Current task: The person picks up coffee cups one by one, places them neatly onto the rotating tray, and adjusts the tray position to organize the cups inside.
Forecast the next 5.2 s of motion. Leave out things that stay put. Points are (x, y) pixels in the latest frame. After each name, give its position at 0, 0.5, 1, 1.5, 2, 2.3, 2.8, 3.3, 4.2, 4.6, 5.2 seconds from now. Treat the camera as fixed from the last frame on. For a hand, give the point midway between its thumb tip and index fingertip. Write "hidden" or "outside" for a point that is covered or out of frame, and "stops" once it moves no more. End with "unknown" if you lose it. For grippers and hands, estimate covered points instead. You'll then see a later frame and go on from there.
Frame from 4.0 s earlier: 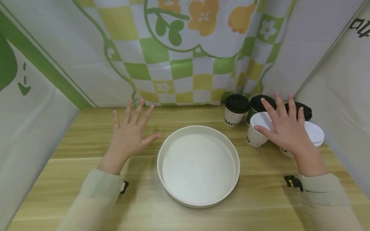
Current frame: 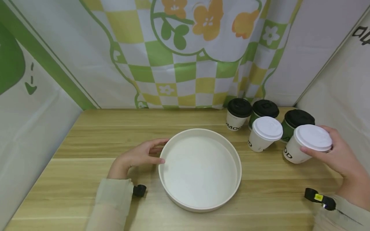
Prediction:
white coffee cup with white lid: (307, 143) (310, 141) (310, 139) (303, 138) (283, 140) (264, 140) (244, 145) (228, 155) (210, 172) (207, 178) (202, 184)
right hand: (301, 136) (303, 134) (303, 133) (296, 135) (276, 138) (258, 138) (237, 143) (221, 153) (203, 171) (199, 177) (195, 183)

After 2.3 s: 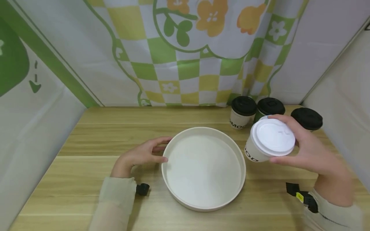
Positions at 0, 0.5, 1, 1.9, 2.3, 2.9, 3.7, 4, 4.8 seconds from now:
white coffee cup with white lid: (269, 140) (249, 145) (232, 154) (214, 172) (210, 178) (206, 184) stops
right hand: (263, 138) (241, 142) (225, 153) (206, 171) (203, 177) (198, 183) (198, 183) (199, 174) (214, 153)

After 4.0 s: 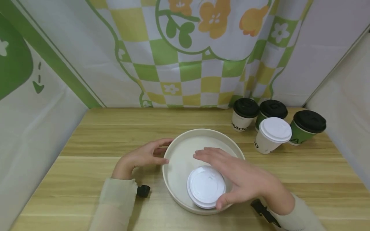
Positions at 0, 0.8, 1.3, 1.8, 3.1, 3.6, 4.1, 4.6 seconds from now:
right hand: (200, 176) (216, 155) (231, 144) (250, 133) (295, 117) (299, 118) (301, 117) (301, 120)

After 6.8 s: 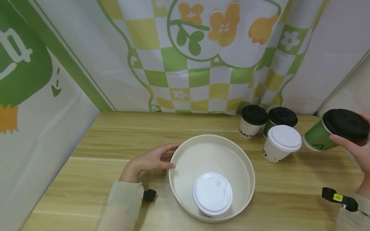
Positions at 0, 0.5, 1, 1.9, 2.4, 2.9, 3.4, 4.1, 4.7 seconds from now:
white coffee cup with white lid: (213, 194) (213, 194) (212, 194) (208, 193) (204, 192) (204, 192) (204, 192) (198, 189) (193, 185)
green coffee cup with black lid: (335, 130) (336, 133) (338, 137) (322, 141) (311, 144) (301, 146) (293, 146) (290, 148) (289, 148)
left hand: (175, 154) (175, 154) (175, 153) (177, 150) (178, 149) (169, 158) (169, 163) (173, 159) (177, 152)

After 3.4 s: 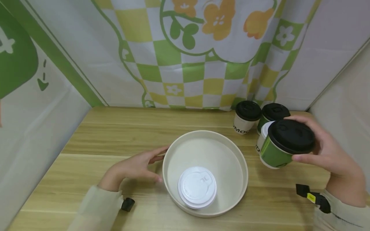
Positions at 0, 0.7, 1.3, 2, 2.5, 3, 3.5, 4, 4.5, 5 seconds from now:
white coffee cup with white lid: (197, 188) (192, 185) (187, 182) (186, 181) (185, 180) (184, 178) (184, 177) stops
green coffee cup with black lid: (286, 142) (283, 144) (282, 145) (277, 147) (272, 147) (258, 153) (245, 161) (236, 169) (227, 177) (221, 186)
left hand: (163, 160) (167, 155) (170, 149) (163, 156) (162, 160) (162, 159) (163, 158) stops
right hand: (281, 138) (278, 139) (277, 138) (270, 140) (265, 143) (252, 150) (240, 157) (230, 166) (222, 175) (216, 184)

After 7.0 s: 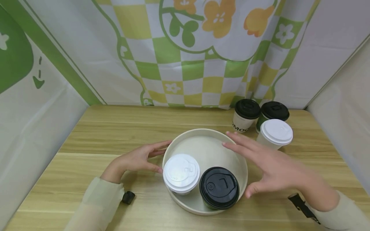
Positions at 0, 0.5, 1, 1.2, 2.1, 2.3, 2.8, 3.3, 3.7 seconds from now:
right hand: (228, 167) (233, 155) (242, 140) (248, 136) (261, 130) (263, 130) (264, 132) (266, 133) (266, 136)

